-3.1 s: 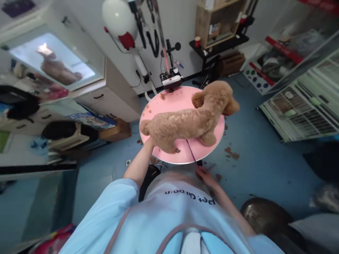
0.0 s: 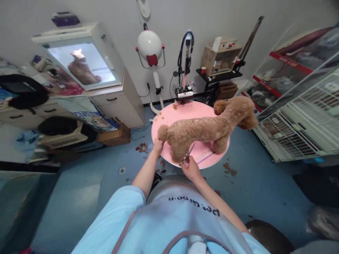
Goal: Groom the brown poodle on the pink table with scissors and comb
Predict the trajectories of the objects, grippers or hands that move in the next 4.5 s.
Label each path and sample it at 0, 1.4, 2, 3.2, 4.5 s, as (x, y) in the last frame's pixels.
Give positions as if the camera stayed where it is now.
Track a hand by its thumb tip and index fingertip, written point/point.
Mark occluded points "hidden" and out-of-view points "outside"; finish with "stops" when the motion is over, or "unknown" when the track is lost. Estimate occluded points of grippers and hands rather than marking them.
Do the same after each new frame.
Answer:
silver grooming scissors: (188, 155) (177, 139) (175, 144) (167, 146) (183, 154)
brown poodle: hidden (191, 125) (190, 123) (179, 122) (185, 124)
right hand: (183, 165)/(185, 162) (180, 152)/(186, 144) (167, 153)/(172, 150) (156, 145)/(160, 146) (175, 163)/(181, 163)

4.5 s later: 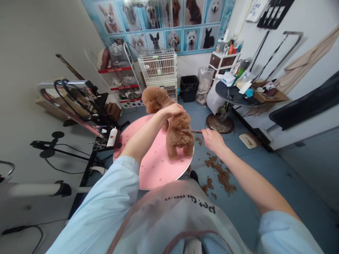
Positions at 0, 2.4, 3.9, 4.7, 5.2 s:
silver grooming scissors: (197, 131) (189, 137) (169, 145) stops
left hand: (185, 113)/(182, 115) (177, 113)/(175, 114) (167, 120)/(163, 122) (170, 120)/(168, 123) (170, 121)/(169, 124)
right hand: (206, 137)/(203, 134) (196, 143)/(195, 141) (156, 153)/(161, 148) (155, 148)/(161, 145) (154, 150)/(161, 147)

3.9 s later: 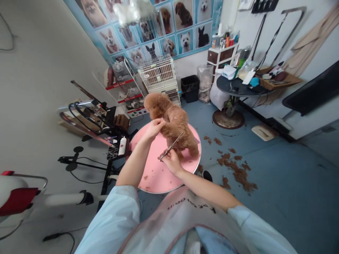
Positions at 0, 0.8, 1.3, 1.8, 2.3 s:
silver grooming scissors: (171, 147) (170, 144) (170, 146) (194, 162) (206, 171)
left hand: (165, 123)/(162, 126) (168, 123)/(167, 126) (169, 124)/(168, 126) (168, 153)/(171, 152) (194, 172)/(192, 177)
right hand: (159, 156)/(164, 151) (158, 151)/(164, 147) (158, 153)/(164, 149) (187, 171)/(190, 161) (211, 186)/(216, 174)

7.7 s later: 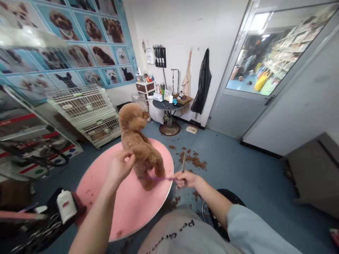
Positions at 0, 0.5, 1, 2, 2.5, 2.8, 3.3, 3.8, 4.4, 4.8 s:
purple grooming comb: (161, 179) (155, 195) (148, 183) (155, 188) (136, 206) (133, 202) (127, 206) stops
silver grooming scissors: (183, 166) (176, 186) (158, 205) (157, 207) (139, 223) (139, 212) (129, 171) (132, 168) (136, 164) (138, 162)
brown poodle: (139, 145) (136, 146) (136, 142) (121, 154) (122, 150) (120, 152) (125, 145) (123, 143) (122, 143) (119, 145)
left hand: (133, 155)/(133, 158) (134, 147)/(136, 147) (141, 140)/(142, 142) (132, 151)/(133, 152) (131, 166)/(134, 163) (135, 155)/(138, 154) (144, 137)/(144, 139) (141, 137)/(141, 139) (141, 137)/(141, 139) (137, 140)/(137, 141)
right hand: (177, 178)/(171, 179) (174, 198)/(169, 200) (156, 202)/(155, 200) (139, 202)/(142, 201) (148, 224)/(145, 224) (146, 213)/(145, 213) (112, 179)/(120, 175) unknown

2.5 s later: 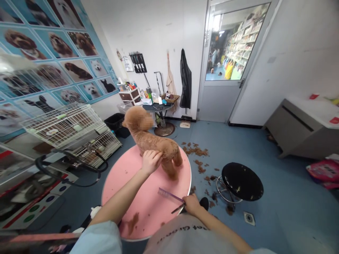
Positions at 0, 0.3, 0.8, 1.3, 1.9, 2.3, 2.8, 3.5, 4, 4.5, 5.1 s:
silver grooming scissors: (179, 207) (175, 199) (162, 161) (163, 158) (164, 155) (164, 153) (168, 153) (168, 151) (168, 152) (178, 157) (174, 148)
left hand: (162, 157)/(163, 154) (165, 144)/(166, 144) (165, 129)/(164, 132) (163, 130)/(163, 132) (163, 130)/(162, 132) (161, 132)/(160, 135) (156, 138)/(156, 140) (157, 139)/(155, 141) (160, 134)/(160, 136) (164, 129)/(165, 131) (166, 127)/(167, 130)
right hand: (187, 205)/(184, 206) (181, 197)/(180, 198) (151, 171)/(155, 167) unknown

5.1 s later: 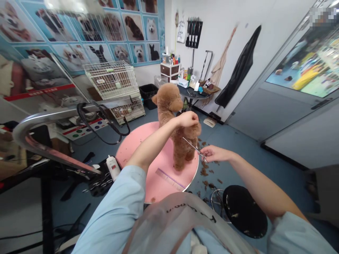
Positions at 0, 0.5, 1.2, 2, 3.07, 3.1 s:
left hand: (196, 122)/(195, 125) (198, 124)/(196, 127) (200, 125)/(198, 127) stops
right hand: (204, 161)/(199, 159) (211, 161)/(206, 159) (207, 163)/(203, 162) (195, 166)/(192, 162) (199, 166)/(195, 163) (200, 167)/(196, 164)

